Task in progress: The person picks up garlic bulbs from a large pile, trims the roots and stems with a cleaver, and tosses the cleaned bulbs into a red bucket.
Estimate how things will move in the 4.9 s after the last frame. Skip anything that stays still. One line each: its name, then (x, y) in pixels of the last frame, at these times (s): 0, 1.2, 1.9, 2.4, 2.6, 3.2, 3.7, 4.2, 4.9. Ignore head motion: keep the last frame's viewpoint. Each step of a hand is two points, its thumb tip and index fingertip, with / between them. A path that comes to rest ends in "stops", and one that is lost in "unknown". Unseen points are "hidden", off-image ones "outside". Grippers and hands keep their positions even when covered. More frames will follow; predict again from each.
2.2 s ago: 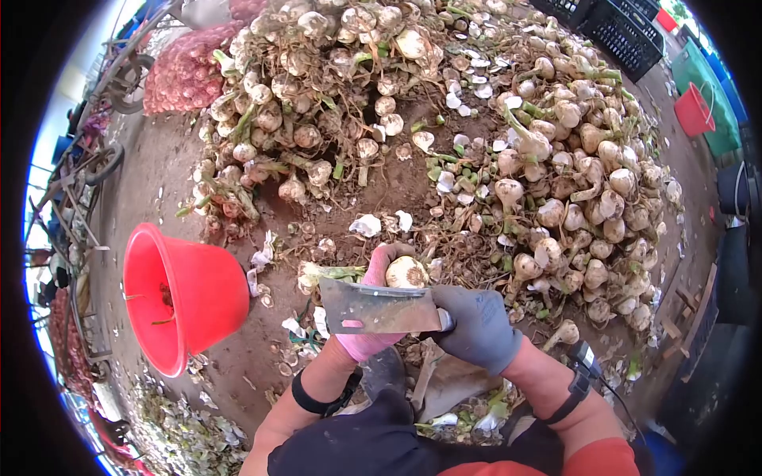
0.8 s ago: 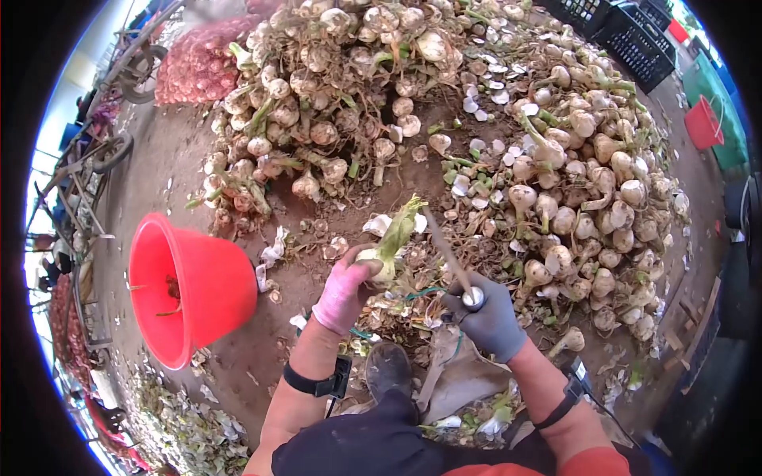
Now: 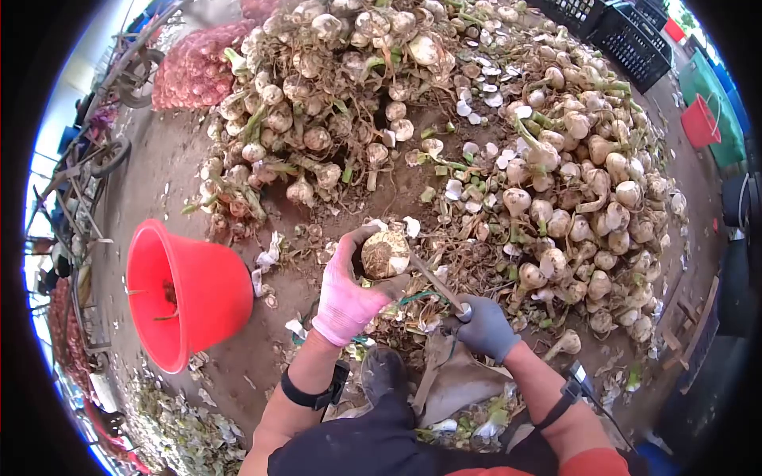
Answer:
cleaver: (435, 282) (476, 254) (470, 255) (406, 293) (479, 268) (425, 281) (397, 339) (490, 256) (493, 219)
garlic bulb with green stem: (385, 255) (418, 315) (446, 186) (460, 98) stops
garlic bulb with stem: hidden (345, 301) (348, 300) (412, 272) (364, 303) (392, 283) (412, 296) (445, 233) hidden
left hand: (402, 279)/(379, 231) (451, 346)/(439, 297) (355, 314)/(347, 282) (409, 309)/(394, 274) (392, 312)/(383, 284) (423, 308)/(398, 251) (435, 322)/(414, 278) (468, 264)/(436, 212) outside
right hand: (449, 318)/(455, 310) (483, 282)/(484, 277) (457, 301)/(464, 298) (442, 319)/(437, 301) (466, 298)/(469, 288) (448, 319)/(451, 299) (441, 326)/(443, 313) (472, 292)/(471, 287) (475, 264)/(476, 264)

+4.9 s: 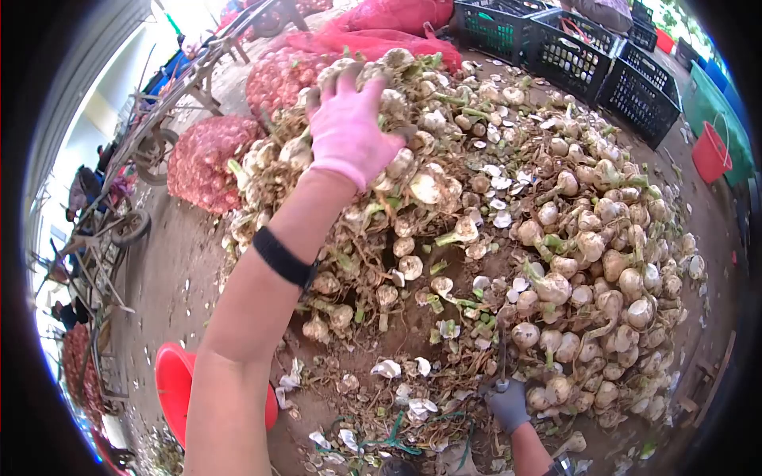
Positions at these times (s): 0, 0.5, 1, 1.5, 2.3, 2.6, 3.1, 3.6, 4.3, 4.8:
cleaver: (502, 347) (503, 352) (502, 352) (495, 355) (492, 351) (494, 351) (489, 364) (500, 353) (503, 364) (481, 414)
tangled bunch of garlic: (363, 125) (361, 159) (311, 326) hidden hidden hidden hidden hidden hidden hidden
handful of garlic bulbs: hidden hidden (435, 163) (450, 152) (417, 336) (456, 327) (456, 327) (456, 327) hidden hidden
pair of garlic bulbs: hidden hidden hidden hidden (460, 269) (461, 259) (424, 282) hidden hidden hidden
pair of garlic bulbs: hidden hidden (490, 149) (490, 149) (490, 149) (490, 149) (493, 151) (438, 261) hidden hidden
garlic bulb with stem: hidden hidden hidden hidden hidden hidden hidden hidden (353, 369) (419, 431)
left hand: (402, 135)/(381, 78) (385, 130)/(382, 103) (375, 349)/(371, 321) (466, 188)/(468, 160) (407, 350)/(413, 338) (482, 279)/(494, 248) (515, 174)/(509, 138) (447, 265)/(448, 242) (378, 382)/(358, 354) (441, 442)/(430, 419)
right hand: (483, 392)/(484, 391) (480, 389)/(483, 390) (482, 391)/(485, 389) (480, 393)/(484, 392) (480, 388)/(489, 388) (487, 385)/(490, 383) (476, 389)/(481, 392) (485, 392)/(489, 389) (483, 399)/(489, 398) (479, 458)/(489, 445)

